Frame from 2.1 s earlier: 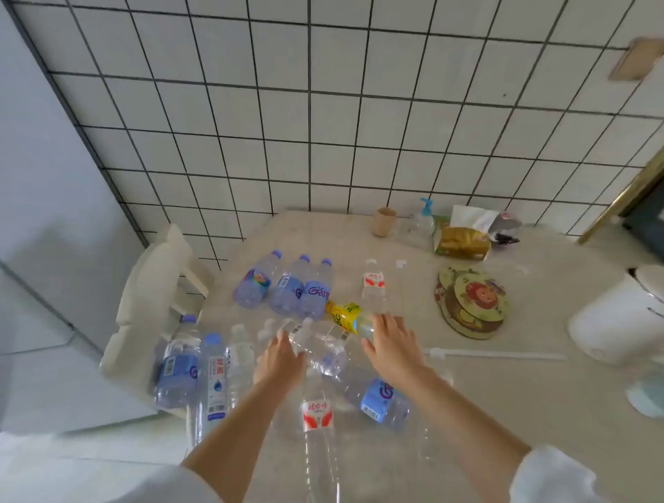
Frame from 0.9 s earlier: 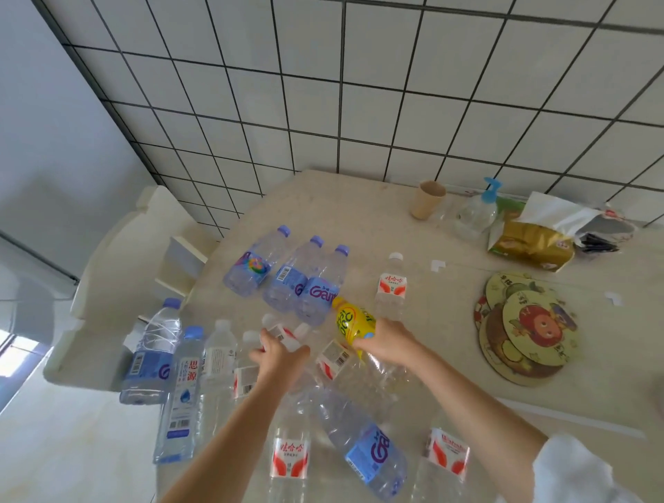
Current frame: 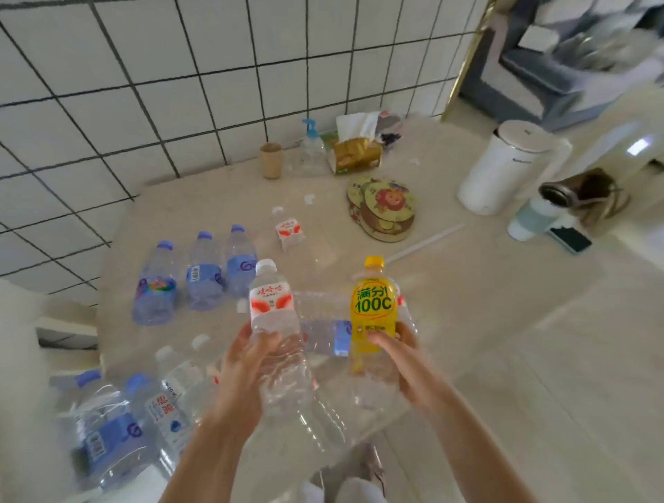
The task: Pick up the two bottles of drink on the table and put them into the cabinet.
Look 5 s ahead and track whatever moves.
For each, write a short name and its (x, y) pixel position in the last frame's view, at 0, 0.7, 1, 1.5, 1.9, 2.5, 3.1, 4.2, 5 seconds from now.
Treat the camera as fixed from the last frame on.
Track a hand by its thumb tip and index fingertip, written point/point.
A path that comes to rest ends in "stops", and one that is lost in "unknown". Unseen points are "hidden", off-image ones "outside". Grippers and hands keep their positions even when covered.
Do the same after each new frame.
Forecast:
clear bottle with red and white label: (278, 337) outside outside hidden hidden hidden hidden hidden hidden
yellow-label drink bottle: (375, 327) outside outside hidden hidden hidden hidden hidden hidden
left hand: (281, 334)/(283, 324) outside outside unknown
right hand: (361, 338)/(364, 324) outside outside unknown

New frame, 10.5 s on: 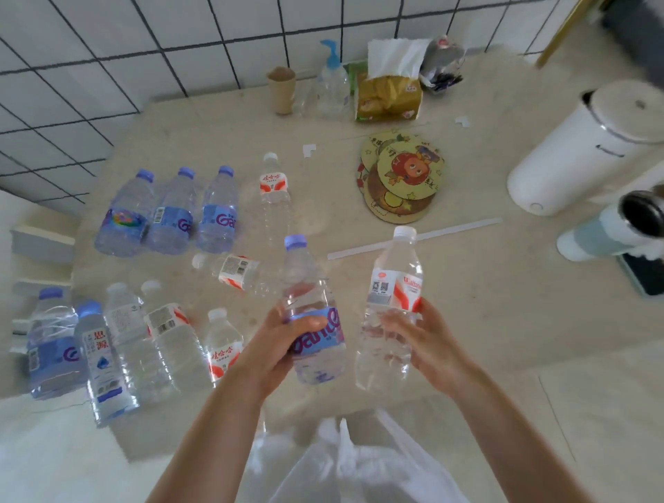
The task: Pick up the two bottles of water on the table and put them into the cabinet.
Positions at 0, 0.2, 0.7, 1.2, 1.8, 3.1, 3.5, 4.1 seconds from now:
blue Ganten water bottle: (311, 313) (329, 317) (426, 429) outside outside hidden hidden hidden
clear bottle with red and white label: (390, 311) (405, 349) outside outside outside hidden hidden hidden
left hand: (325, 328)/(320, 292) (344, 343)/(340, 307) (417, 462)/(432, 420) outside outside unknown
right hand: (376, 319)/(381, 304) (385, 358)/(401, 339) outside outside outside unknown

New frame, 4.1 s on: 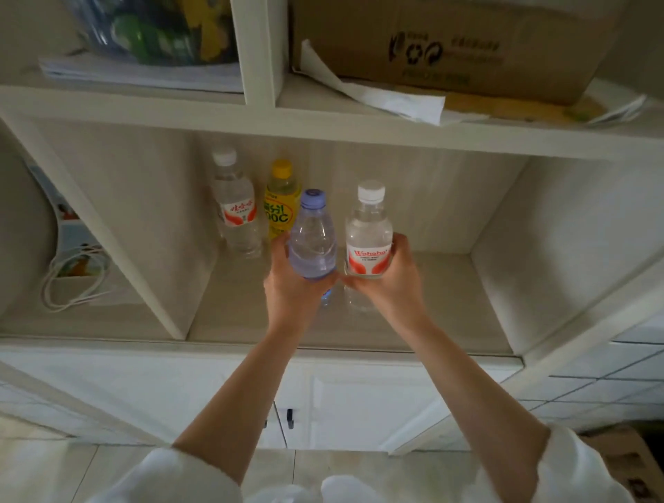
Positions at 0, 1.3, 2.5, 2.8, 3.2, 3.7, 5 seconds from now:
blue Ganten water bottle: (312, 247) (328, 220) (328, 219) (328, 221) (328, 221) hidden hidden
clear bottle with red and white label: (368, 247) (375, 225) (375, 215) (375, 215) (375, 215) hidden hidden
left hand: (343, 270)/(297, 233) (344, 246)/(304, 213) (328, 261)/(309, 234) (307, 298)/(304, 283) (292, 461)/(289, 452) outside unknown
right hand: (336, 277)/(373, 239) (354, 255)/(386, 217) (371, 256)/(392, 241) (363, 293)/(374, 274) (349, 404)/(343, 375) outside unknown

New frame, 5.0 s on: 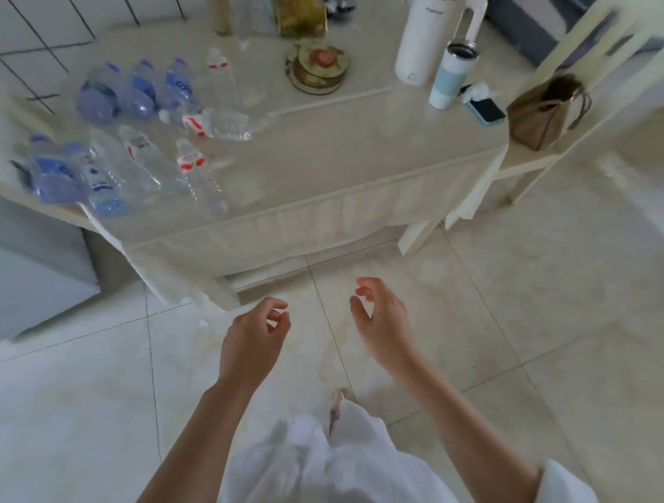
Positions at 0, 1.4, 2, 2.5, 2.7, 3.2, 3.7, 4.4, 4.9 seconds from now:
clear bottle with red and white label: (199, 176) (179, 121) (177, 125) (176, 125) (177, 121) (183, 96) (188, 74) (277, 118) (400, 314)
clear bottle with red and white label: (211, 124) (177, 61) (185, 89) (190, 89) (200, 88) (217, 70) (221, 39) (308, 121) (421, 395)
left hand: (284, 313)/(287, 307) (208, 166)/(178, 156) (213, 179)/(172, 154) (216, 172)/(169, 159) (216, 166)/(173, 156) (220, 142)/(189, 137) (225, 127)/(196, 113) (296, 169)/(292, 151) (389, 352)/(402, 311)
right hand: (353, 298)/(357, 281) (204, 111)/(209, 105) (189, 130)/(203, 113) (198, 131)/(211, 120) (211, 134)/(228, 127) (234, 128)/(247, 123) (240, 105)/(261, 102) (314, 180)/(343, 187) (388, 387)/(416, 417)

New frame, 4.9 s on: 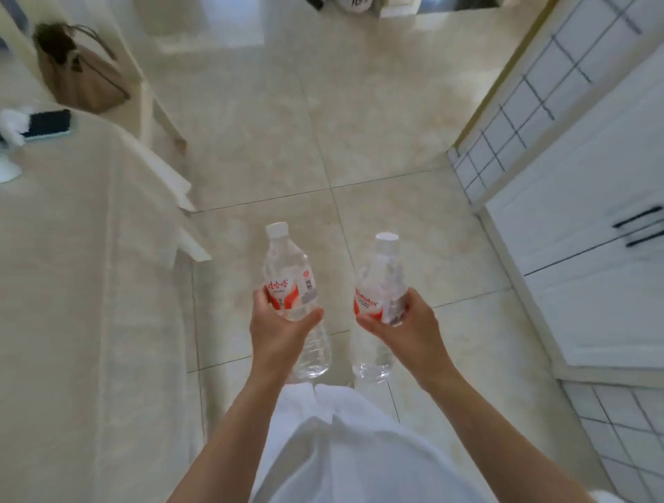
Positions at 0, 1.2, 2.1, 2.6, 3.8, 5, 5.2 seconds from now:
clear bottle with red and white label: (296, 301) outside outside outside outside outside outside
clear bottle with red and white label: (378, 308) outside outside outside outside outside outside
left hand: (324, 312)/(288, 289) outside outside outside outside outside outside
right hand: (357, 322)/(381, 302) outside outside outside outside outside outside

